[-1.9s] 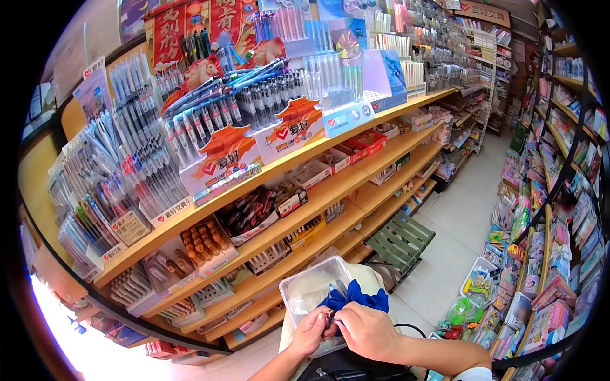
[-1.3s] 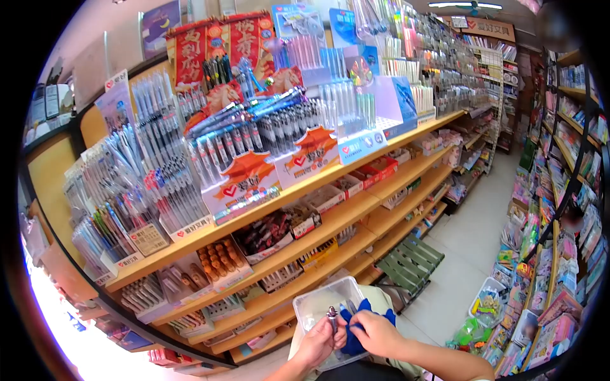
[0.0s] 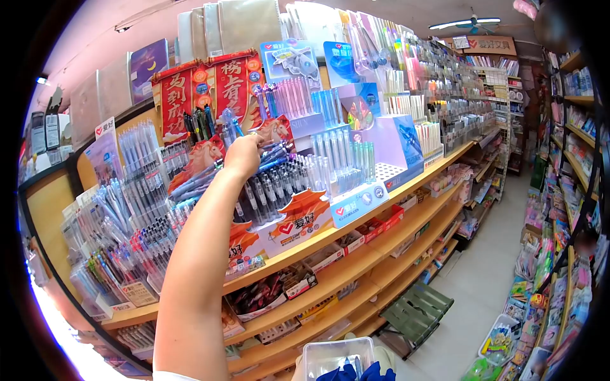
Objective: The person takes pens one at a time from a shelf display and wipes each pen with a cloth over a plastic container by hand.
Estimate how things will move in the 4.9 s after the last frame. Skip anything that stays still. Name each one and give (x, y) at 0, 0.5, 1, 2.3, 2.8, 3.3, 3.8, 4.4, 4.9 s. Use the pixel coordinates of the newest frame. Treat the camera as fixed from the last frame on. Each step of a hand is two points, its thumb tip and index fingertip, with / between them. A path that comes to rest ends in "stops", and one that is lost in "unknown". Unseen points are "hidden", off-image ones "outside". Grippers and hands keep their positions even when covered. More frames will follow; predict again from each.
blue pen with purple decorative top: hidden hidden hidden (342, 376) (312, 369) (346, 371) (333, 364) (310, 373) (306, 377)
dark blue cloth: (355, 374) (355, 374) (355, 374) outside outside (356, 362) (335, 364) (356, 370) (351, 369)

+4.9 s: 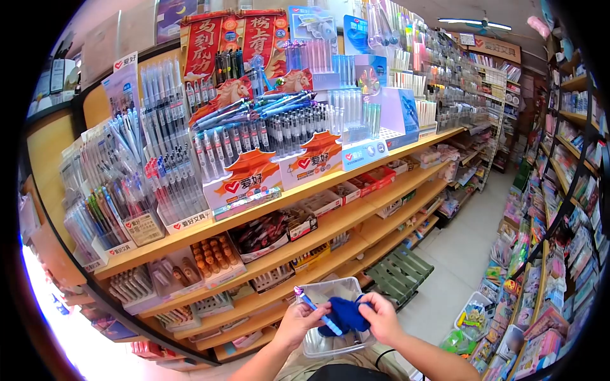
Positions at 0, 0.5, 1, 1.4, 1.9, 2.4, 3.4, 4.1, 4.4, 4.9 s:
blue pen with purple decorative top: (317, 311) (311, 299) (317, 298) (326, 299) (325, 299) (326, 304) (323, 319) (337, 325) stops
left hand: (321, 306)/(327, 306) (315, 297)/(321, 295) (319, 297)/(318, 291) (323, 297)/(328, 292) (321, 293)/(327, 289) (317, 291)/(327, 290) (315, 307)/(332, 305) (336, 331)/(343, 325) (337, 331)/(342, 323) (332, 329)/(345, 324)
right hand: (359, 306)/(358, 304) (347, 324)/(348, 319) (340, 328)/(341, 324) (342, 311)/(341, 307) (345, 305)/(346, 302) (350, 307)/(351, 303) (347, 332)/(347, 327) (348, 323)/(349, 319) stops

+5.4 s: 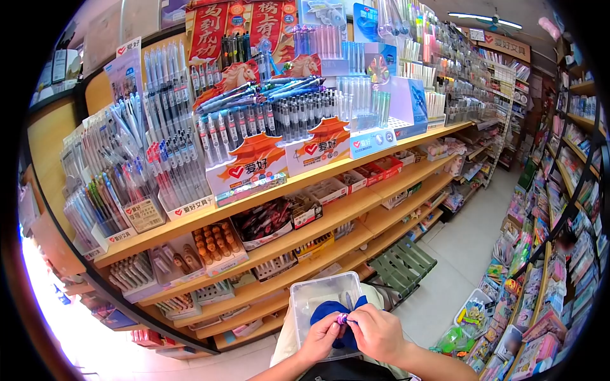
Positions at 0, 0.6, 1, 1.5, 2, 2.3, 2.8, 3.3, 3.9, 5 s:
right hand: (351, 323)/(353, 317) (355, 328)/(355, 322) (354, 326)/(353, 322) (359, 328)/(361, 322) (358, 332)/(360, 327) (358, 332)/(357, 325) (360, 330)/(361, 324) (357, 327)/(361, 322) (358, 334)/(358, 328) (359, 335)/(358, 325)

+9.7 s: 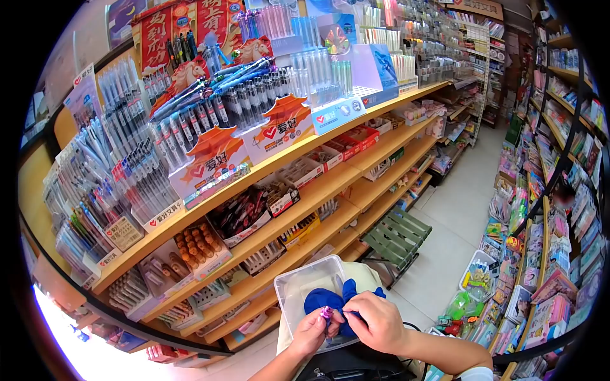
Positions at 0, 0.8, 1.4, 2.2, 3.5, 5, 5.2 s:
left hand: (319, 318)/(340, 319) (334, 314)/(339, 314) (326, 316)/(339, 314) (319, 314)/(331, 314) (316, 309)/(331, 317) (322, 314)/(335, 315) (323, 314)/(334, 316)
right hand: (349, 314)/(350, 308) (341, 319)/(338, 312) (339, 320)/(339, 314) (340, 319)/(340, 313) (340, 324)/(338, 319) (341, 316)/(342, 312) (340, 316)/(340, 312)

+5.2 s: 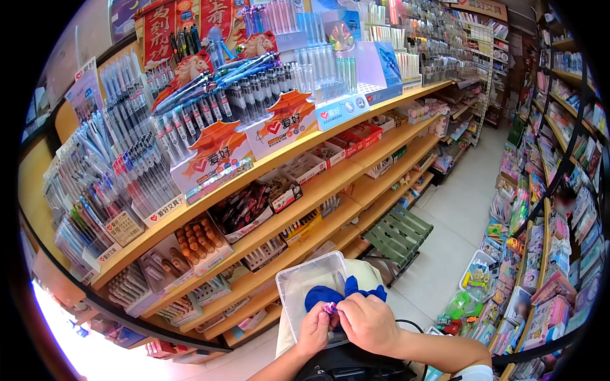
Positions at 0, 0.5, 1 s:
blue pen with purple decorative top: (330, 310) (323, 314) (320, 300)
left hand: (325, 312)/(336, 313) (311, 300)/(331, 306) (301, 286)/(314, 286)
right hand: (342, 313)/(343, 309) (349, 305)/(350, 300) (325, 296)/(326, 290)

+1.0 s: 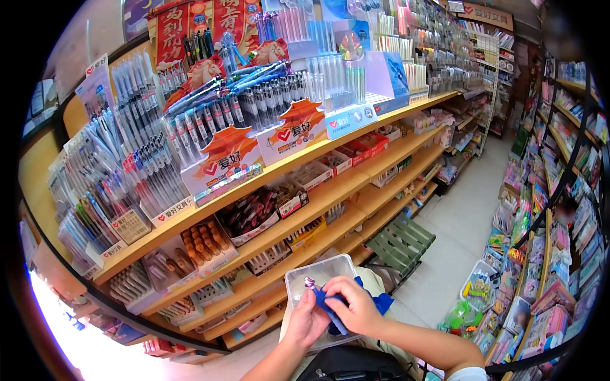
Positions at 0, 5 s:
blue pen with purple decorative top: (324, 305) (204, 85)
dark blue cloth: (349, 304) (345, 288)
left hand: (306, 290)/(319, 291) (195, 94)/(185, 90)
right hand: (330, 301)/(331, 295) (344, 314)/(343, 311)

